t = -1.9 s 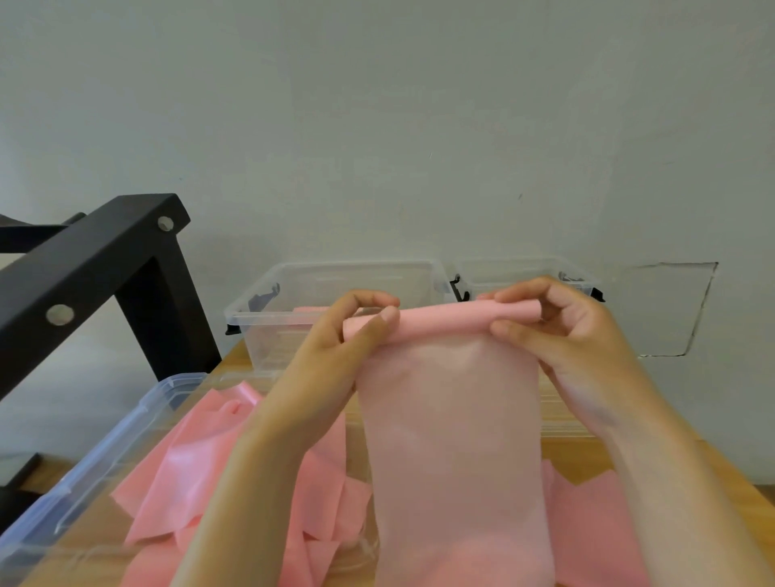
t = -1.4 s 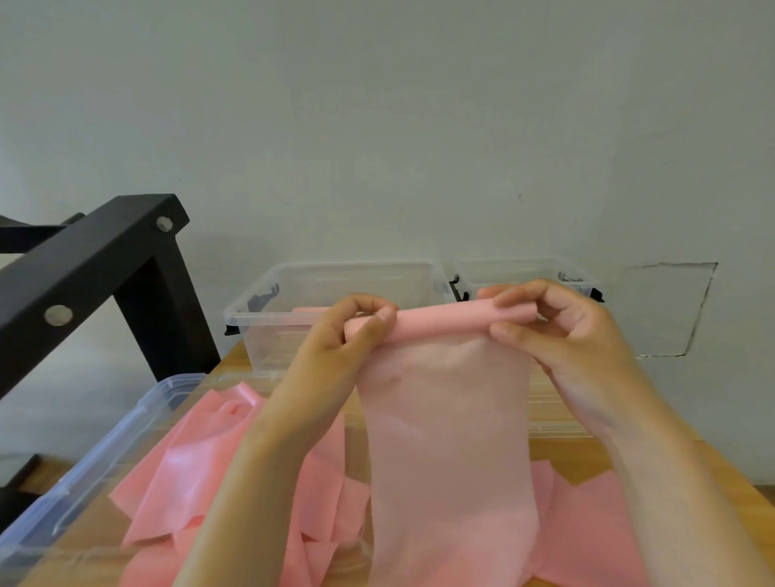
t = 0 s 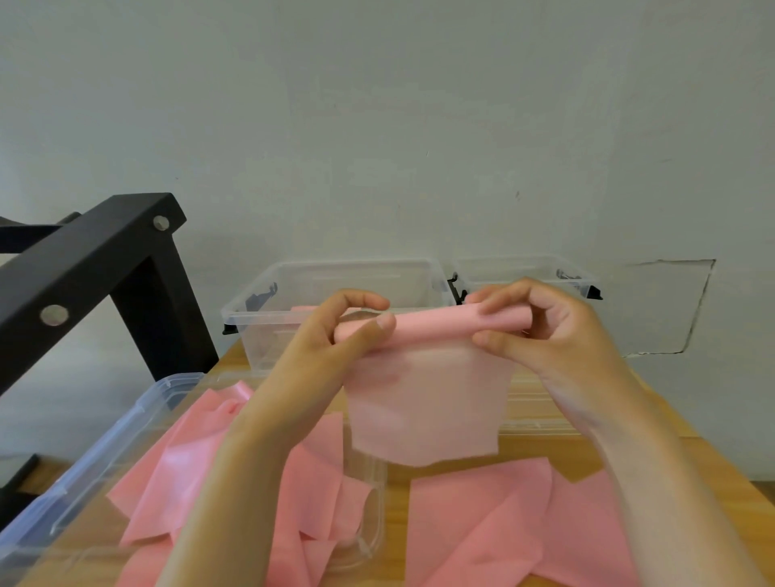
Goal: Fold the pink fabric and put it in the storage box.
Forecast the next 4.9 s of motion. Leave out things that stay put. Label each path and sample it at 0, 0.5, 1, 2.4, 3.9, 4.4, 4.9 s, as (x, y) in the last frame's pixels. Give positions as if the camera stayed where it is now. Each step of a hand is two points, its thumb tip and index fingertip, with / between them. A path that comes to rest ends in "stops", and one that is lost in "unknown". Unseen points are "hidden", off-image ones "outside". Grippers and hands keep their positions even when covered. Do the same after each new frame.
pink fabric strip: (434, 326) (431, 318) (427, 326) (421, 305) (372, 274) (346, 266) (325, 312)
left hand: (390, 319)/(390, 307) (387, 313)/(383, 315) (395, 321)/(378, 314) (383, 303)/(386, 292) (330, 257)/(323, 250) (320, 264)/(322, 268) (307, 313)/(315, 312)
right hand: (469, 341)/(483, 313) (470, 335)/(480, 303) (469, 329)/(478, 301) (457, 318)/(464, 290) (424, 271)/(433, 275) (385, 264)/(394, 261) (354, 314)/(364, 317)

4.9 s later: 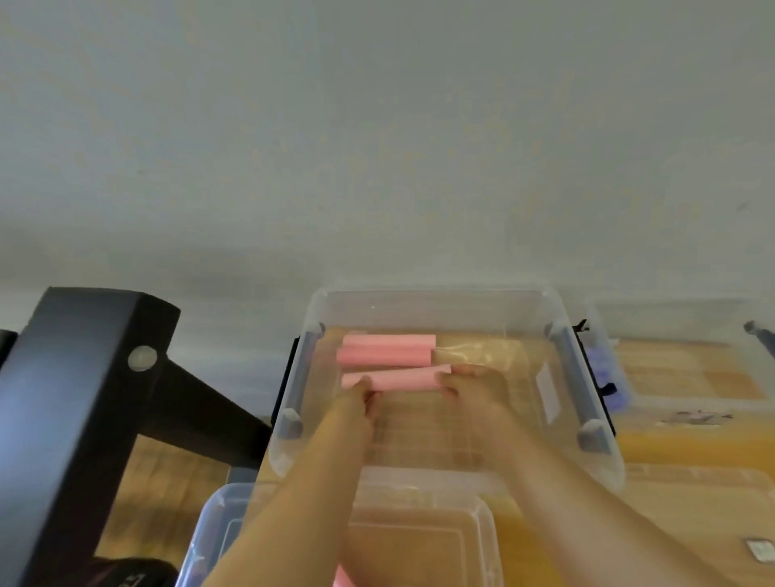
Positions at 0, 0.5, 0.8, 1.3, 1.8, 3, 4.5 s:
pink fabric strip: (397, 379) (383, 375) (383, 375) (380, 384) stops
left hand: (373, 381)/(383, 379) (367, 377)/(359, 375) (379, 373)/(371, 377) (408, 374)/(400, 368) (475, 430)/(457, 387) outside outside
right hand: (435, 381)/(445, 373) (412, 367)/(426, 370) (413, 373)/(422, 369) (440, 396)/(432, 382) (475, 429)/(477, 394) outside outside

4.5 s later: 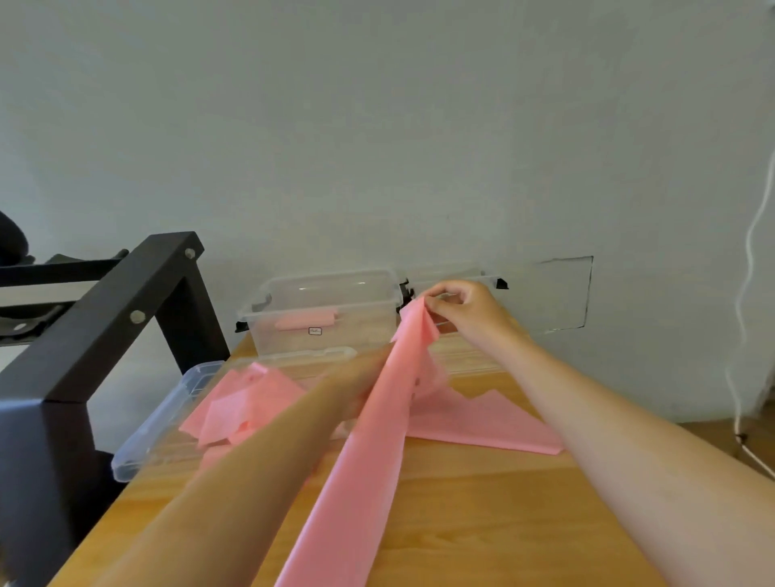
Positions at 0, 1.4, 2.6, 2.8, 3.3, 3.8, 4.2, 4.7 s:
pink fabric strip: (394, 393) (367, 310) (365, 307) (365, 309) (368, 326) (366, 331) (359, 297) (364, 173)
left hand: (414, 345)/(424, 361) (351, 195)/(353, 196) (355, 182)/(365, 186) (355, 186)/(365, 190) (365, 207)/(376, 209) (346, 216)/(358, 222) (311, 186)/(322, 194) outside
right hand: (428, 301)/(421, 302) (388, 212)/(395, 205) (358, 185)/(371, 187) (362, 189)/(364, 194) (359, 202)/(367, 215) (382, 220)/(380, 224) (413, 198)/(409, 200) (433, 19)/(443, 13)

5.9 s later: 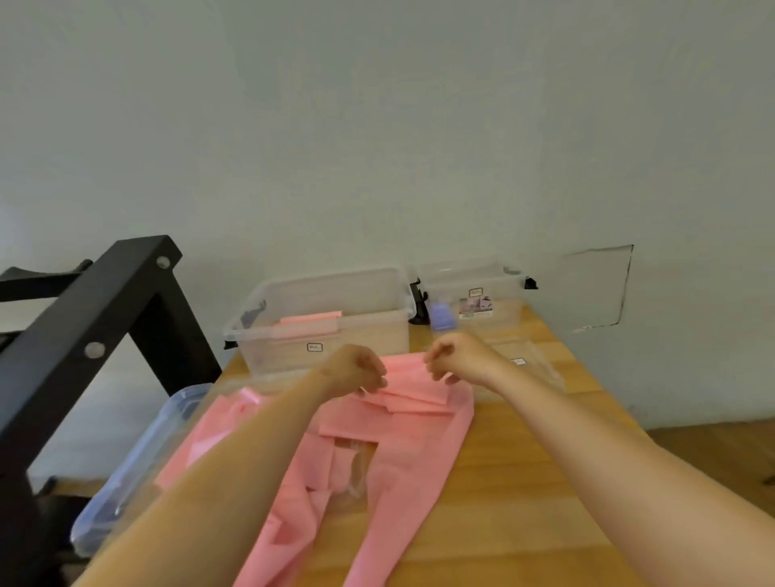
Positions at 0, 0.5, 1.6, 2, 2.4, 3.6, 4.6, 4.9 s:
pink fabric strip: (414, 430) (409, 474) (416, 470) (398, 395) (412, 270) (422, 446) (401, 435) (417, 377)
left hand: (376, 385)/(380, 377) (380, 467)/(376, 460) (379, 466)/(381, 468) (340, 294)/(341, 301) (341, 95)/(337, 88) (388, 451)/(402, 446) (377, 377)/(378, 382) (357, 277)/(361, 282)
right hand: (432, 367)/(426, 362) (414, 479)/(395, 465) (445, 457)/(443, 455) (470, 305)/(466, 306) (497, 106)/(497, 95) (444, 436)/(433, 432) (453, 423)/(453, 425) (457, 272)/(452, 274)

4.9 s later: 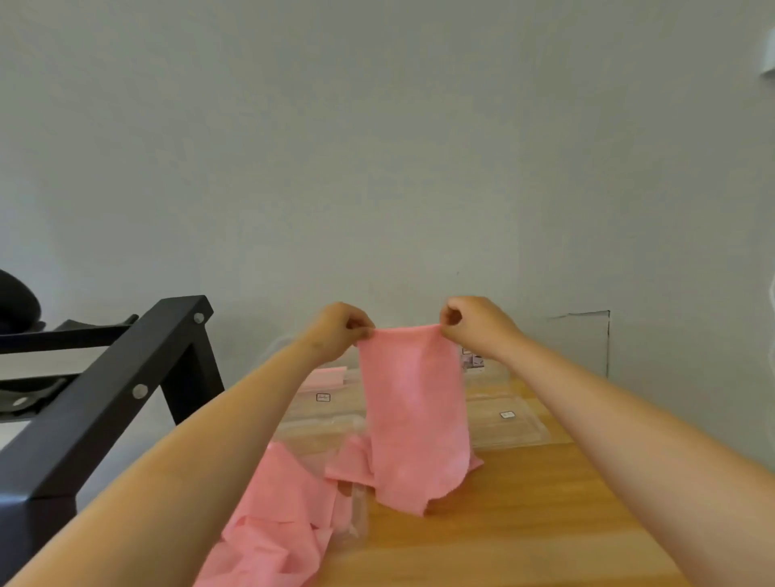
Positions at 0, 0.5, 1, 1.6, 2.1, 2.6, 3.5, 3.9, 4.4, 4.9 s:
pink fabric strip: (414, 418) (408, 390) (403, 491) (404, 486) (411, 477) (424, 477) (409, 482) (405, 488) stops
left hand: (366, 332)/(369, 336) (362, 286)/(365, 300) (371, 454)/(380, 447) (362, 519)/(367, 515) (382, 473)/(386, 466) (410, 473)/(412, 452) (385, 490)/(377, 473) (375, 476)/(368, 492) (370, 477)/(365, 491) (370, 480)/(366, 492)
right hand: (447, 329)/(442, 331) (444, 299)/(443, 300) (433, 439)/(424, 439) (426, 555)/(427, 557) (442, 475)/(439, 467) (463, 487)/(461, 476) (436, 477)/(445, 477) (432, 497)/(432, 483) (432, 497)/(431, 473) (438, 488)/(441, 484)

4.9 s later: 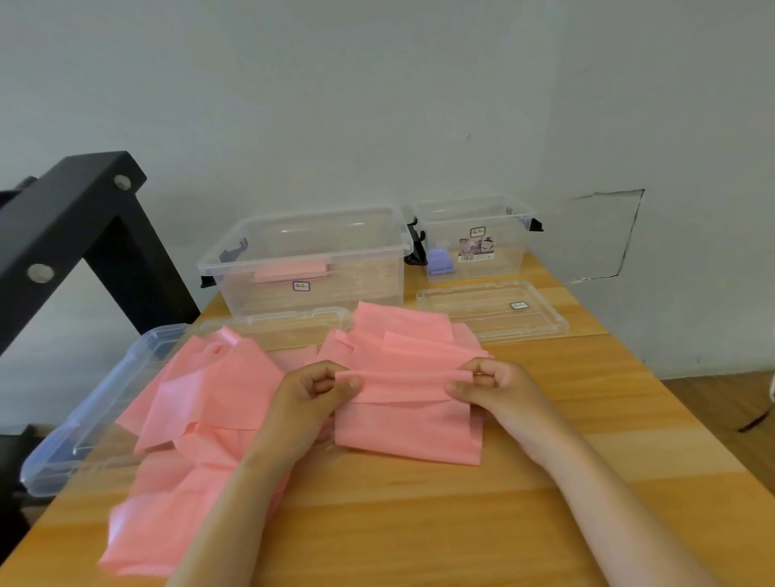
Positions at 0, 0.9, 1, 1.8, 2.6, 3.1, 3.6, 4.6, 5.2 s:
left hand: (359, 379)/(354, 393) (347, 379)/(339, 391) (347, 379)/(341, 388) (342, 379)/(346, 378) (338, 374)/(350, 374) (341, 375)/(349, 369) (347, 379)/(349, 371) (347, 381)/(351, 376) (348, 380)/(353, 379)
right hand: (443, 387)/(447, 382) (453, 376)/(454, 375) (451, 376)/(456, 376) (448, 380)/(455, 377) (455, 370)/(459, 369) (462, 368)/(457, 365) (450, 375)/(448, 368) (445, 385)/(450, 373) (444, 387)/(446, 376)

